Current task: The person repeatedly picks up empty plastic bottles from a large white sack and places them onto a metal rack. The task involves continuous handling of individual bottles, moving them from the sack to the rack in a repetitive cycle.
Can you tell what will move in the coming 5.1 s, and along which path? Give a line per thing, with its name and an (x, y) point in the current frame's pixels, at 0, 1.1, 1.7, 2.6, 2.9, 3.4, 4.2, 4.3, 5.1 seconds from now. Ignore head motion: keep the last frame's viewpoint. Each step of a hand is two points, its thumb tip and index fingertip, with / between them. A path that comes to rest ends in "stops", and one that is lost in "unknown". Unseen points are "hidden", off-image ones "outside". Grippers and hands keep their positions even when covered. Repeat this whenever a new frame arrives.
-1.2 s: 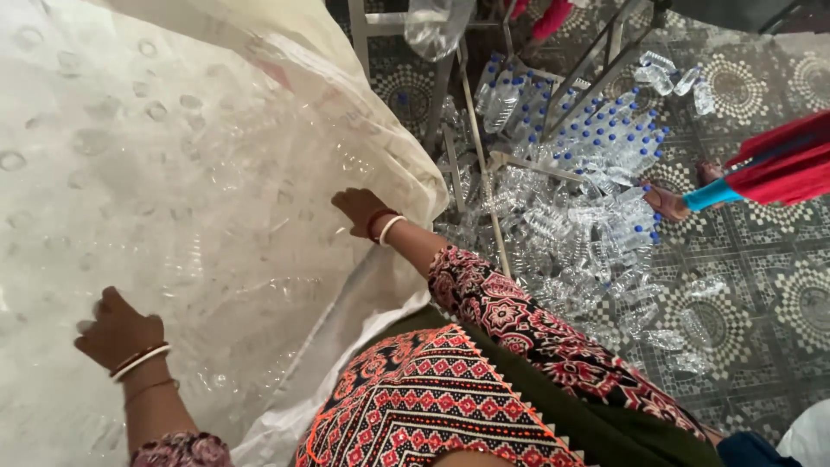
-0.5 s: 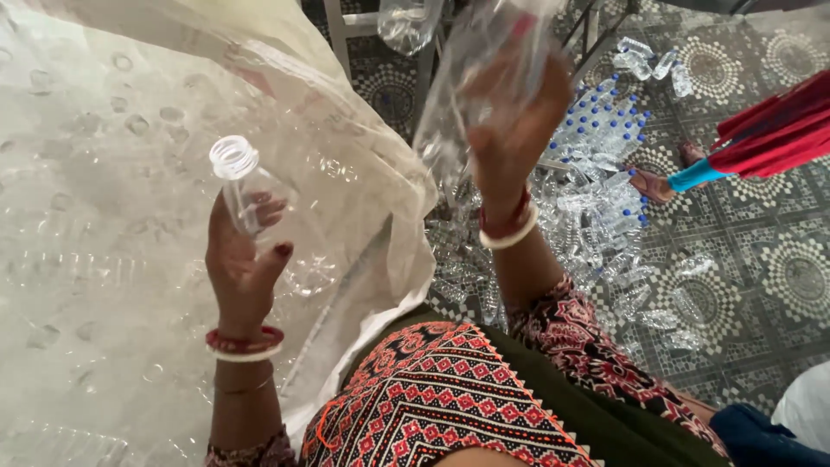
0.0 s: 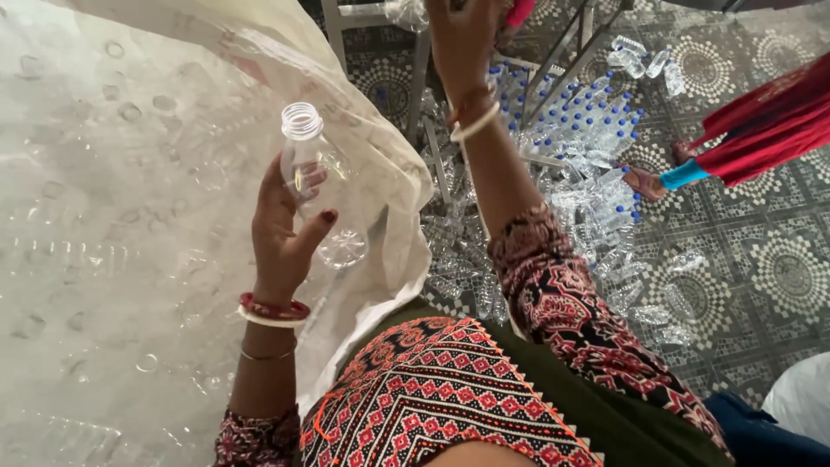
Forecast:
clear empty plastic bottle: hidden hidden hidden (344, 129) (423, 113) (392, 40) hidden hidden hidden
clear empty plastic bottle: hidden hidden hidden (270, 258) (286, 264) (276, 242) (444, 58) (438, 51) outside
left hand: (331, 213)/(286, 152) (212, 308)/(149, 304) (167, 303)/(97, 326) (297, 283)/(239, 251) (312, 296)/(261, 262) (305, 286)/(247, 250) (328, 244)/(261, 196) (286, 260)/(224, 229) (214, 284)/(167, 307)
right hand: outside (372, 8)/outside (322, 175)/(331, 124) (347, 147)/(348, 98) (406, 146)/(443, 70) (404, 58)/(371, 74) (424, 89)/(476, 15) (426, 90)/(474, 30) (307, 207)/(316, 191)

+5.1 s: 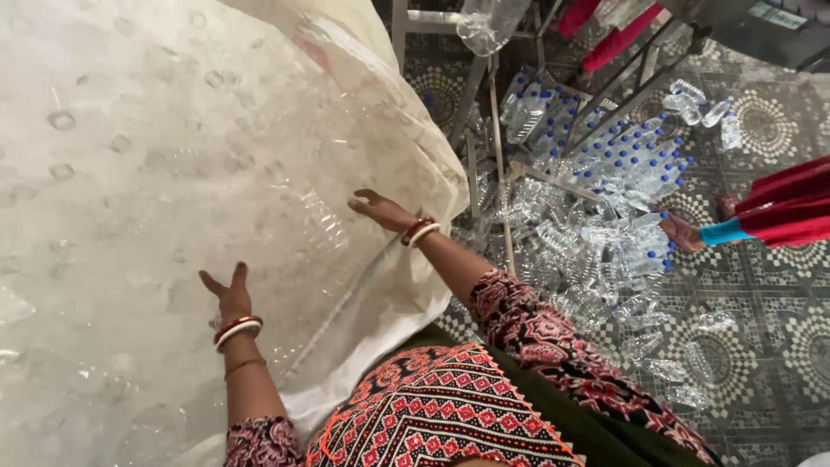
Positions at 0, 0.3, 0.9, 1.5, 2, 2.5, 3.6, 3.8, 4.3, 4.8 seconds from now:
clear empty plastic bottle: hidden hidden (388, 222) (504, 80) (478, 42) (478, 42) hidden hidden hidden hidden
clear ribbed plastic bottle: hidden hidden (216, 237) (251, 200) (322, 171) (325, 121) hidden hidden hidden hidden
clear ribbed plastic bottle: hidden hidden (261, 272) (299, 269) (339, 247) (365, 230) (351, 204) (397, 142) (475, 39) (512, 10)
left hand: (246, 263)/(197, 275) (250, 264)/(180, 282) (270, 273)/(171, 268) (313, 273)/(200, 269) (371, 261)/(278, 221) (379, 266)/(393, 233) (350, 248)/(352, 236) (348, 272)/(346, 261) (240, 279)/(188, 268) (288, 339)/(254, 311)
right hand: (349, 204)/(358, 189) (345, 203)/(353, 180) (378, 212)/(387, 203) (483, 104)/(566, 37) (427, 167)/(419, 125) (415, 247)/(381, 202) (397, 220)/(381, 153) (424, 184)/(445, 118) (476, 50)/(524, 4) (365, 246)/(356, 209)

